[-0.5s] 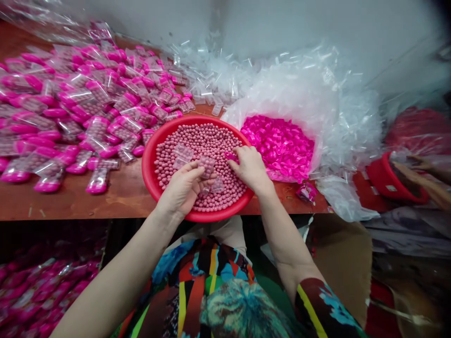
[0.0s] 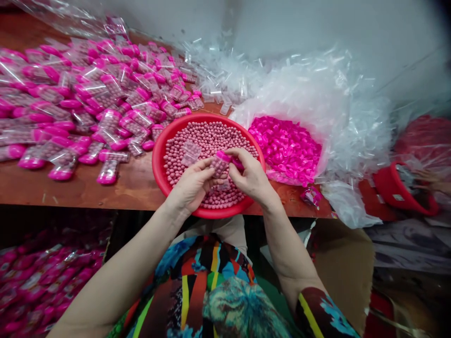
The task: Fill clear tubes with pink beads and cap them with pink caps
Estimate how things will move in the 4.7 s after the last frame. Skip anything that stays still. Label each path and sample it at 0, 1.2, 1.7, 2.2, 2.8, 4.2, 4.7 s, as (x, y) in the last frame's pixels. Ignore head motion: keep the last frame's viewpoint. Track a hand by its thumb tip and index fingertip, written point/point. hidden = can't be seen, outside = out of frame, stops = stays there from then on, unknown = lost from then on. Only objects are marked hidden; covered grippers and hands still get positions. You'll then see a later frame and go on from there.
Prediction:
clear tube of pink beads: (219, 168) (224, 178) (226, 180) hidden hidden hidden hidden
pink cap: (223, 157) (232, 176) (232, 179) hidden hidden hidden hidden
clear tube of pink beads: hidden hidden hidden (221, 183) (224, 163) (229, 169) (219, 170)
pink cap: hidden hidden hidden hidden hidden (258, 150) (236, 157)
left hand: (222, 168)/(222, 160) (235, 177)/(232, 175) (239, 178)/(237, 178) (164, 123)/(174, 127) (225, 165)/(223, 166) (231, 166)/(237, 163) (221, 165)/(226, 166)
right hand: (229, 165)/(222, 155) (243, 139)/(214, 137) (240, 141)/(223, 137) (223, 183)/(217, 180) (231, 163)/(231, 159) (263, 156)/(262, 151) (240, 162)/(235, 159)

